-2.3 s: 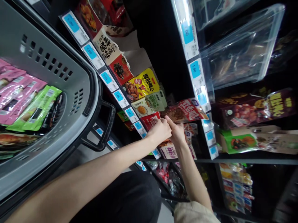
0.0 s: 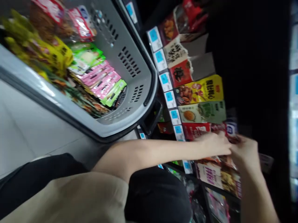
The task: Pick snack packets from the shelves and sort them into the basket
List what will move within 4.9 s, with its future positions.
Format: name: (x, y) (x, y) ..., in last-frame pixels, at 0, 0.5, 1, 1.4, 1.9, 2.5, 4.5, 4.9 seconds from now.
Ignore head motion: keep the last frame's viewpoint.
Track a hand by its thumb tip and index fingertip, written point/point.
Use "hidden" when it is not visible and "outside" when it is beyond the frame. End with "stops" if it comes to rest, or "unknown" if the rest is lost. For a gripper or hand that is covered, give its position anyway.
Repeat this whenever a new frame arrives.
red and clear snack packet: (47, 19) (47, 19) (47, 19) (47, 19) (56, 17) (51, 20) (207, 90) (184, 122)
red and clear snack packets: hidden hidden hidden hidden hidden hidden (228, 106) (195, 136)

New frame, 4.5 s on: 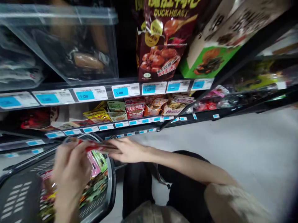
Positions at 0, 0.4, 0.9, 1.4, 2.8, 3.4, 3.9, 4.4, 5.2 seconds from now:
red and clear snack packet: (91, 146) (122, 134) (119, 133) (115, 132) (95, 149) (89, 153) (101, 144) (111, 142) (102, 154)
red and clear snack packets: (99, 147) (130, 137) (140, 122) (139, 123) (134, 130) (133, 127) (161, 133) (122, 143) (115, 155)
left hand: (90, 155)/(94, 138) (125, 149)/(127, 136) (119, 148)/(116, 138) (113, 147)/(113, 136) (109, 146)/(108, 152) (106, 143)/(107, 151) (106, 143)/(112, 146) (113, 146)/(113, 147) (140, 119)/(138, 111)
right hand: (110, 156)/(104, 143) (128, 149)/(130, 138) (137, 135)/(141, 130) (137, 137)/(140, 131) (133, 144)/(138, 141) (132, 143)/(136, 136) (151, 132)/(135, 133) (129, 138)/(132, 142) (117, 182)/(114, 162)

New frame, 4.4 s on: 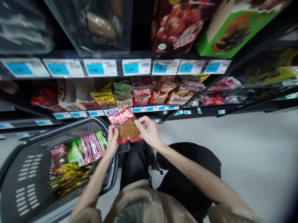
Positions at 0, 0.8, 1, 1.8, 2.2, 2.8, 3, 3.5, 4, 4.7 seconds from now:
red and clear snack packet: (116, 124) (117, 128) (119, 125) (138, 122) (215, 107) (162, 88) (158, 94) (148, 95) (144, 96) hidden
red and clear snack packets: (127, 125) (122, 131) (124, 128) (143, 121) (214, 103) (162, 85) (157, 91) (147, 92) stops
red cardboard display box: (142, 96) (144, 91) (142, 89) (143, 102) (143, 108) stops
left hand: (118, 127)/(117, 130) (146, 103)/(144, 96) (145, 99)/(143, 99) unknown
right hand: (135, 120)/(137, 125) (124, 154)/(121, 137) (125, 150)/(123, 133) (146, 142)/(142, 134) (179, 106)/(188, 97) (144, 96)/(146, 90) (144, 105)/(147, 100) (147, 100)/(142, 99) (149, 102)/(136, 96) (149, 92)/(145, 83)

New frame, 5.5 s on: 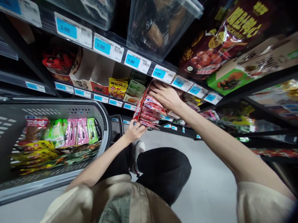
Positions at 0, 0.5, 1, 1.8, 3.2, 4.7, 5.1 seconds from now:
left hand: (145, 127)/(148, 128) (144, 127)/(147, 128) (142, 126)/(147, 126) (139, 126)/(145, 125) (137, 127)/(144, 127) (140, 129)/(146, 128) (140, 129)/(146, 129)
right hand: (154, 95)/(149, 93) (150, 91)/(146, 89) (151, 91)/(148, 90) (155, 92)/(150, 92) (162, 94)/(158, 92) (153, 93)/(149, 93) unknown

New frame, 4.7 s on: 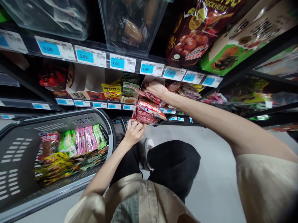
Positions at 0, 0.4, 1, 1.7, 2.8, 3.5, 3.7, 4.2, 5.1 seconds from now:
red and clear snack packets: (149, 97) (149, 98) (150, 99) (149, 97) (153, 94) (155, 94) (151, 96) (139, 91) (148, 93)
red cardboard display box: (147, 110) (146, 110) (148, 112) (147, 111) (144, 110) (144, 111) (144, 112) (143, 115) (145, 112)

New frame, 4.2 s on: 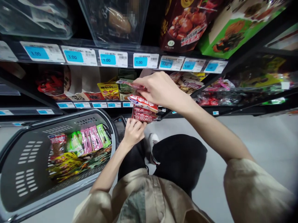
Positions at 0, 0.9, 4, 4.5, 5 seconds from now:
red and clear snack packets: (135, 86) (145, 88) hidden hidden hidden
red cardboard display box: (145, 110) (146, 107) (149, 99) stops
red and clear snack packets: (58, 145) (58, 145) (60, 145) (62, 141) (58, 130)
left hand: (141, 127)/(148, 124) (142, 126)/(148, 124) (62, 153)/(53, 152) (68, 148)/(55, 146) (68, 137)/(69, 132)
right hand: (141, 89)/(137, 86) (148, 92)/(141, 85) unknown

